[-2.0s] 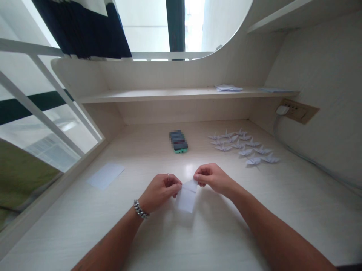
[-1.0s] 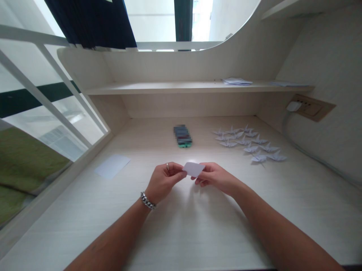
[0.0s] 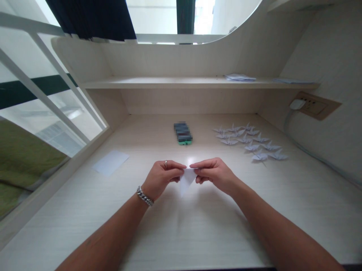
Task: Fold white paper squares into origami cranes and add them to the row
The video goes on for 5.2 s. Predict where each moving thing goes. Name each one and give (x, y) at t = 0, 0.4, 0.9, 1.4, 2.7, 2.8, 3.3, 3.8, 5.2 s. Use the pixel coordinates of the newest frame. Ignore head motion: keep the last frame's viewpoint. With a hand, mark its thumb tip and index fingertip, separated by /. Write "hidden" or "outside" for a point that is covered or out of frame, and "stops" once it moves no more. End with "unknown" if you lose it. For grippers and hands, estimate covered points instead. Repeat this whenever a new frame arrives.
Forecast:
right hand: (194, 172)/(190, 168) (192, 170)/(189, 171) (189, 171)/(188, 170) stops

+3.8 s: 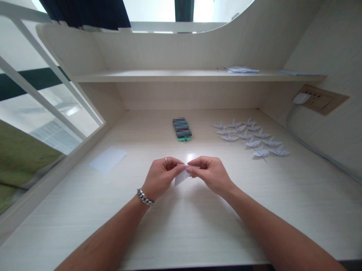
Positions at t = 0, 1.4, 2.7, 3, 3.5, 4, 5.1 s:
folded white paper: (182, 176) (181, 176) (180, 173) (179, 172) (181, 174) (181, 176) (177, 168)
left hand: (187, 166)/(185, 168) (188, 170)/(188, 171) (187, 167)/(185, 169) (186, 167)/(185, 169) (188, 168)/(185, 171) (186, 166)/(184, 173) (179, 160)/(176, 164)
right hand: (187, 170)/(188, 167) (186, 172)/(186, 169) (187, 171)/(186, 167) (186, 172)/(186, 167) (187, 169)/(187, 172) (187, 169)/(189, 175) (193, 162)/(195, 168)

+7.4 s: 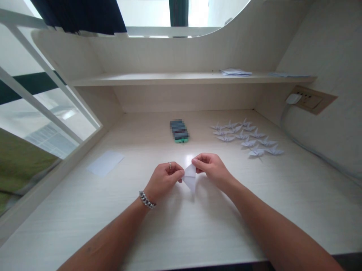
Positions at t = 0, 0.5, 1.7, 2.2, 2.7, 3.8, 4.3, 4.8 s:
folded white paper: (190, 178) (190, 172) (179, 161) (180, 161) (181, 163) (189, 166) (190, 170) (191, 174)
left hand: (185, 173)/(185, 177) (187, 168)/(185, 172) (182, 161)/(178, 163) (182, 162)/(179, 163) (182, 164)/(180, 163) (183, 163)/(184, 159) (185, 167)/(185, 163) (188, 170)/(185, 168)
right hand: (191, 161)/(194, 165) (192, 158)/(193, 162) (184, 168)/(181, 166) (184, 166)/(183, 165) (185, 165)/(183, 164) (194, 166)/(188, 159) (190, 169)/(186, 162) (191, 171)/(187, 169)

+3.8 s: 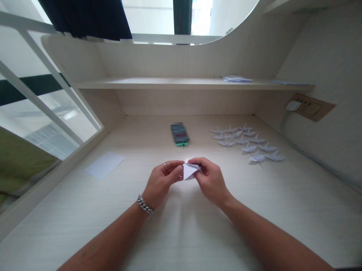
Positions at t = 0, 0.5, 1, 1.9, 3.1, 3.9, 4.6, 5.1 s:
folded white paper: (189, 170) (190, 175) (191, 178) (186, 165) (185, 172) (185, 174) (189, 168) (191, 166)
left hand: (183, 167)/(184, 164) (185, 171)/(185, 168) (188, 174)/(185, 173) (187, 170)/(183, 171) (188, 172)/(186, 163) (189, 173)/(186, 167) (192, 175)/(187, 170) (194, 179)/(190, 181)
right hand: (194, 171)/(188, 163) (190, 173)/(186, 166) (190, 176)/(187, 173) (190, 165)/(192, 156) (188, 168)/(184, 161) (186, 168)/(184, 164) (192, 161)/(192, 161) (195, 158)/(195, 158)

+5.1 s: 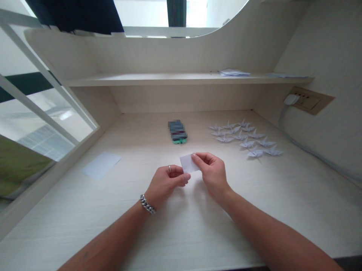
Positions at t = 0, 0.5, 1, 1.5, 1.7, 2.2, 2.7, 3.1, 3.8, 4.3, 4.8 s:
folded white paper: (189, 163) (190, 164) (186, 165) (183, 166) (186, 168) (187, 169) (187, 168) (186, 170) (188, 168) (187, 170) (187, 176)
left hand: (192, 177)/(188, 178) (190, 173)/(189, 181) (191, 174)/(187, 180) (188, 171)/(186, 175) (189, 173)/(186, 176) (190, 174)/(186, 180) (185, 166)/(186, 176) (181, 163)/(179, 173) (190, 173)/(182, 183) (189, 173)/(179, 181) (191, 179)/(183, 182)
right hand: (193, 155)/(192, 155) (193, 155)/(193, 155) (189, 158)/(189, 159) (184, 167)/(185, 164) (186, 165)/(188, 160) (188, 163)/(190, 158) (187, 165)/(190, 157) stops

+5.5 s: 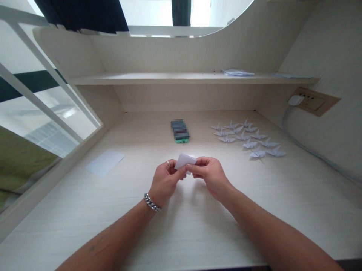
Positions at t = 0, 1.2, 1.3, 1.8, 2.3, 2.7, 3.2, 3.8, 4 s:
folded white paper: (185, 162) (183, 164) (180, 162) (183, 171) (190, 170) (189, 173) (182, 171) (178, 167) (179, 168)
left hand: (190, 167)/(185, 171) (186, 164)/(182, 166) (184, 163)/(180, 165) (188, 166)/(185, 167) (186, 165)/(183, 166) (186, 167)/(185, 165) (183, 161)/(179, 163) (179, 158)/(175, 160) (180, 159)/(177, 162)
right hand: (186, 166)/(189, 167) (187, 164)/(188, 169) (186, 166)/(187, 169) (188, 166)/(189, 168) (193, 162)/(193, 165) (191, 164)/(190, 167) (190, 169)/(190, 172) (191, 170)/(191, 174) (190, 167)/(189, 170)

